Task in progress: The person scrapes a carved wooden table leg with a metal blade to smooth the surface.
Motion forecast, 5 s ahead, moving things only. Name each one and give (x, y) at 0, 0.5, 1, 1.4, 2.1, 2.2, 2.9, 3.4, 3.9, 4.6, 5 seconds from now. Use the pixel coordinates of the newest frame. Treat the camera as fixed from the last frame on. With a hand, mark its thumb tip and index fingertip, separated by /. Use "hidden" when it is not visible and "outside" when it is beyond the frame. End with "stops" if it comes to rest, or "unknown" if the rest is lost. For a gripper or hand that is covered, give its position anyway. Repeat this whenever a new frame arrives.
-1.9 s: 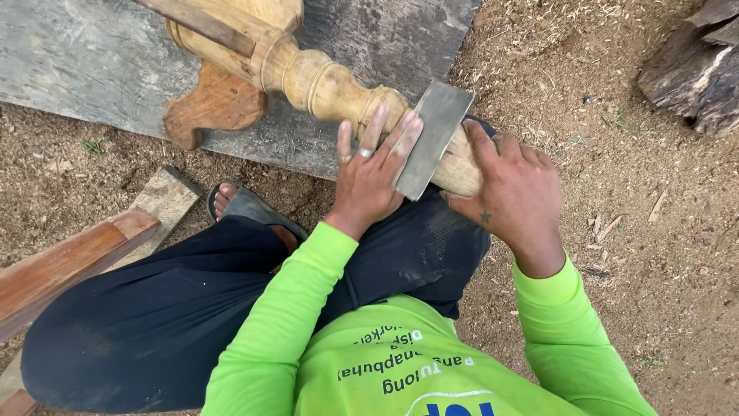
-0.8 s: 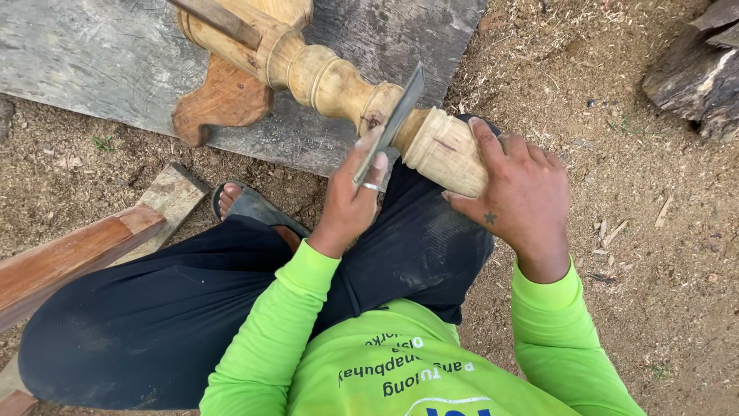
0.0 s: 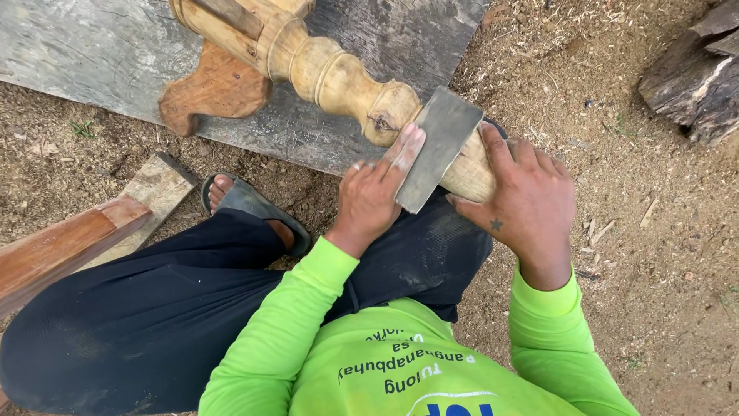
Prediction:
flat gray scraper blade: (440, 148) (447, 145) (424, 94) (435, 139) (424, 143) (422, 140) (397, 136) (433, 136) (413, 158) (401, 147) (389, 113)
left hand: (397, 183)/(419, 136) (399, 174)/(426, 120) (411, 128)/(408, 115) (397, 179)/(414, 138) (405, 174)/(416, 141) (409, 169)/(417, 139) (388, 169)/(392, 158) (407, 180)/(425, 130) (407, 187)/(416, 146) (391, 167)/(408, 163) (380, 150)/(394, 138)

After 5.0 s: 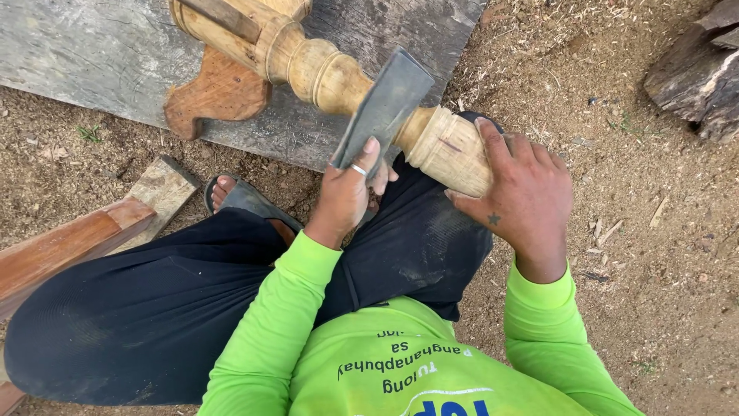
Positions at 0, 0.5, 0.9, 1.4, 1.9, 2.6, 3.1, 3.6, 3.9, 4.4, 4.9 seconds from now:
flat gray scraper blade: (383, 109) (411, 140) (403, 117) (387, 116) (422, 151) (421, 153) (437, 141) (436, 140) (434, 139) (436, 85) (443, 131)
left hand: (375, 145)/(389, 134) (404, 163)/(405, 128) (398, 155)/(410, 140) (380, 150)/(391, 134) (409, 177)/(411, 138) (399, 184)/(402, 143) (420, 167)/(414, 129) (412, 163)/(414, 124) (409, 164)/(413, 126) (403, 130)/(414, 107) (413, 157)/(416, 119)

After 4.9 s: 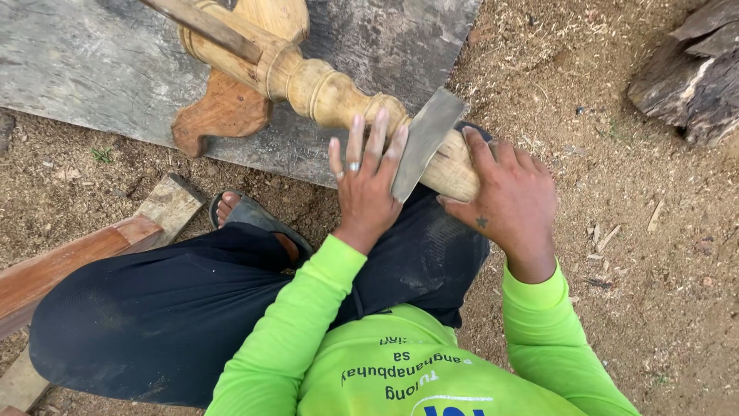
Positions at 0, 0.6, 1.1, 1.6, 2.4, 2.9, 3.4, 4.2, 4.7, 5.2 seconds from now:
flat gray scraper blade: (428, 141) (418, 118) (344, 140) (417, 151) (406, 147) (399, 159) (403, 160) (401, 158) (430, 134) (439, 124)
left hand: (402, 167)/(402, 130) (398, 151)/(401, 115) (363, 171)/(360, 156) (397, 179)/(393, 145) (395, 177)/(394, 143) (396, 184)/(393, 149) (396, 190)/(394, 148) (392, 186)/(390, 149) (403, 171)/(405, 130) (408, 153)/(413, 123)

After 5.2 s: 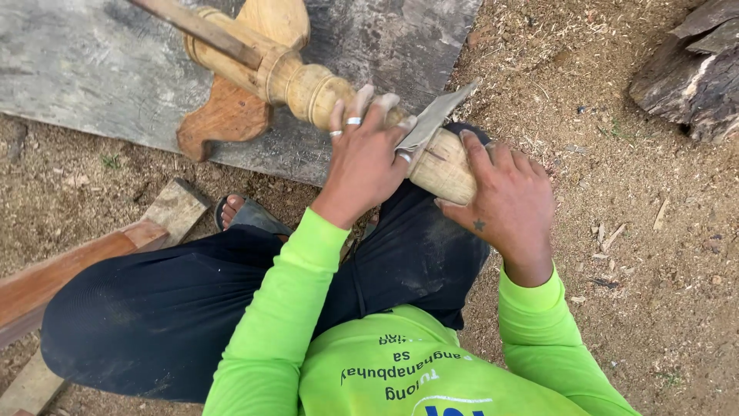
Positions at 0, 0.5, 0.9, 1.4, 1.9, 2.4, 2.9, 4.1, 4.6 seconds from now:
flat gray scraper blade: (434, 124) (432, 102) (432, 97) (429, 88) (429, 89) (432, 80) (437, 105) (431, 77) (421, 61)
carved wooden pedestal table leg: (324, 98) (320, 101) (317, 100) (317, 101) (318, 98) (316, 101) (317, 103) (315, 99) (320, 83)
left hand: (404, 153)/(409, 124) (432, 118)/(404, 143) (435, 103)/(410, 126) (426, 99)/(406, 113) (420, 110)/(394, 116) (417, 95)/(398, 95) (409, 118)/(408, 119) (412, 93)/(398, 111) (397, 69)/(374, 92)
right hand: (445, 207)/(468, 130) (445, 209)/(465, 131) (444, 210)/(463, 133) (444, 209)/(465, 134) (443, 210)/(467, 133) (441, 209)/(464, 134) (441, 209)/(463, 134) (456, 186)/(496, 141) (520, 178)/(537, 146)

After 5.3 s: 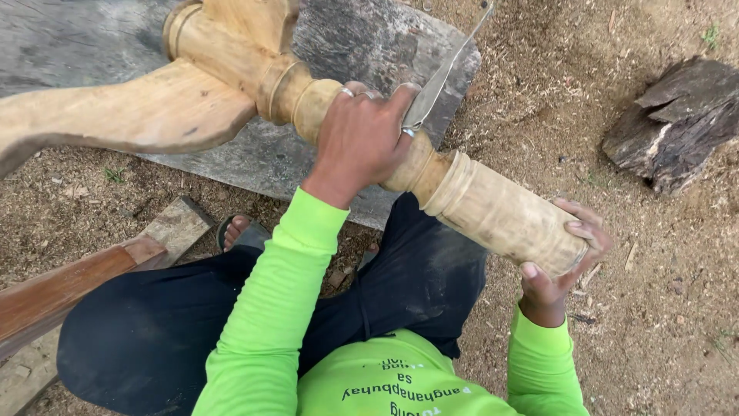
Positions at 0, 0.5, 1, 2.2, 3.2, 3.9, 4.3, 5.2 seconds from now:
flat gray scraper blade: (441, 76) (432, 121) (436, 136) (460, 224) (468, 201) (472, 203) (462, 152) (466, 216)
carved wooden pedestal table leg: (329, 116) (336, 151) (345, 160) (345, 178) (349, 183) (349, 179) (350, 176) (349, 172)
left hand: (401, 126)/(409, 89) (400, 167)/(406, 127) (403, 182)/(411, 136) (440, 253)/(439, 212) (431, 242)/(447, 196) (439, 239)/(446, 198) (447, 180)/(440, 171) (432, 254)/(448, 210)
right hand: (526, 258)/(575, 225) (502, 258)/(542, 228) (449, 255)/(491, 192) (456, 258)/(489, 197) (456, 255)/(487, 195) (458, 256)/(489, 196) (453, 259)/(486, 196) (456, 256)/(489, 205)

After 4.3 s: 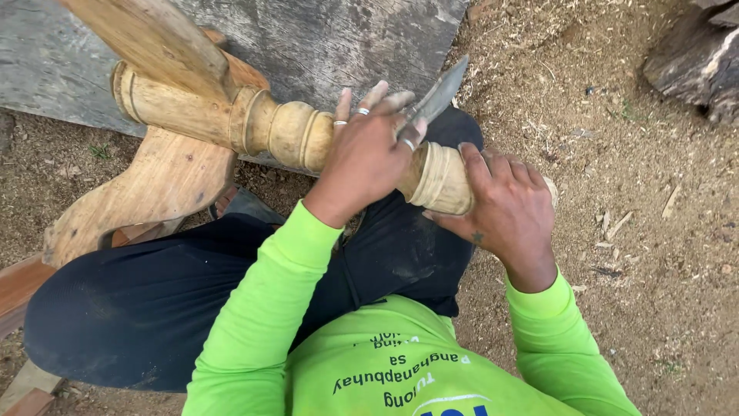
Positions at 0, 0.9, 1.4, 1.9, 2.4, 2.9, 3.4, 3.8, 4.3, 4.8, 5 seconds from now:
flat gray scraper blade: (435, 98) (442, 175) (440, 156) (439, 124) (449, 137) (445, 145) (437, 85) (393, 142) (406, 137) (414, 141) (438, 112)
carved wooden pedestal table leg: (309, 139) (307, 134) (306, 132) (310, 128) (308, 134) (308, 140) (312, 132) (312, 128) (319, 105) (340, 84) (335, 77)
left hand: (416, 136)/(413, 123) (406, 218)/(419, 171) (412, 203)/(413, 159) (419, 157)/(406, 151) (417, 175)/(414, 157) (416, 185)/(414, 152) (418, 124)/(412, 108) (393, 182)/(382, 175) (404, 176)/(385, 182) (409, 169)/(383, 170) (424, 155)/(395, 158)
right hand: (431, 221)/(467, 149) (435, 218)/(471, 159) (430, 220)/(469, 153) (428, 224)/(469, 148) (430, 223)/(471, 150) (432, 222)/(470, 151) (429, 228)/(468, 153) (425, 232)/(470, 155) (434, 237)/(465, 144) stops

